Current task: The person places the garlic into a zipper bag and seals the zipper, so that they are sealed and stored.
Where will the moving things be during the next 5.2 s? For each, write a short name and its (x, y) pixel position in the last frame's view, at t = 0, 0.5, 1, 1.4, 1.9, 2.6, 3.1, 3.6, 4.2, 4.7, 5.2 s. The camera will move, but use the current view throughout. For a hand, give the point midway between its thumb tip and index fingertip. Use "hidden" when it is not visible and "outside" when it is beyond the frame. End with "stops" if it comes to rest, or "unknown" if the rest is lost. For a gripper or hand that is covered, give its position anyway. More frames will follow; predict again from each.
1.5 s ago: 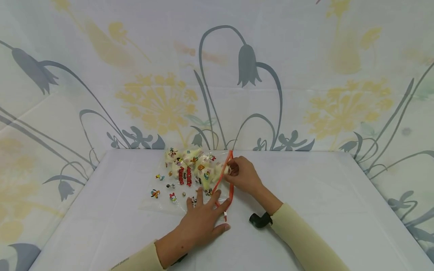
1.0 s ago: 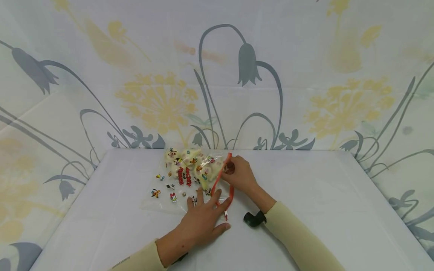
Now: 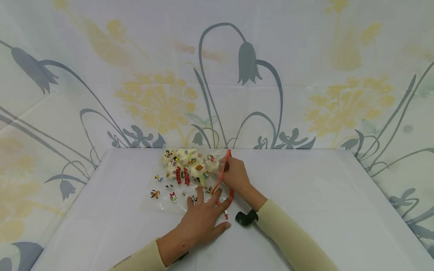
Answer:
left hand: (233, 210) (233, 210) (231, 211) (232, 210) (233, 210) (233, 211) (233, 213) (227, 221) (231, 225) (233, 221) (233, 221)
right hand: (220, 167) (220, 166) (223, 170) (226, 172) (229, 176) (233, 187) (238, 194) (241, 204) (238, 209) (237, 209) (233, 207)

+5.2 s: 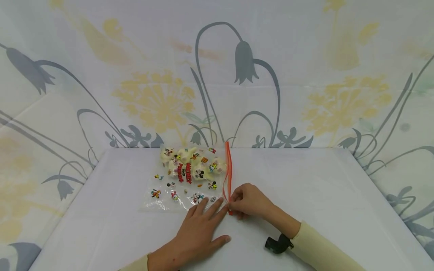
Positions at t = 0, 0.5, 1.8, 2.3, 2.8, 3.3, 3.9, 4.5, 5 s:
left hand: (231, 219) (231, 219) (228, 208) (227, 204) (227, 205) stops
right hand: (232, 206) (231, 205) (231, 201) (231, 203) (230, 209) (230, 206) (229, 196) (229, 183) (228, 173)

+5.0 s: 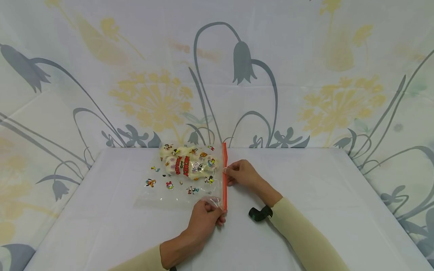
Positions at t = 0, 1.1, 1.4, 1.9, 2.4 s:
right hand: (226, 172) (225, 157) (226, 153) (227, 147) (227, 147)

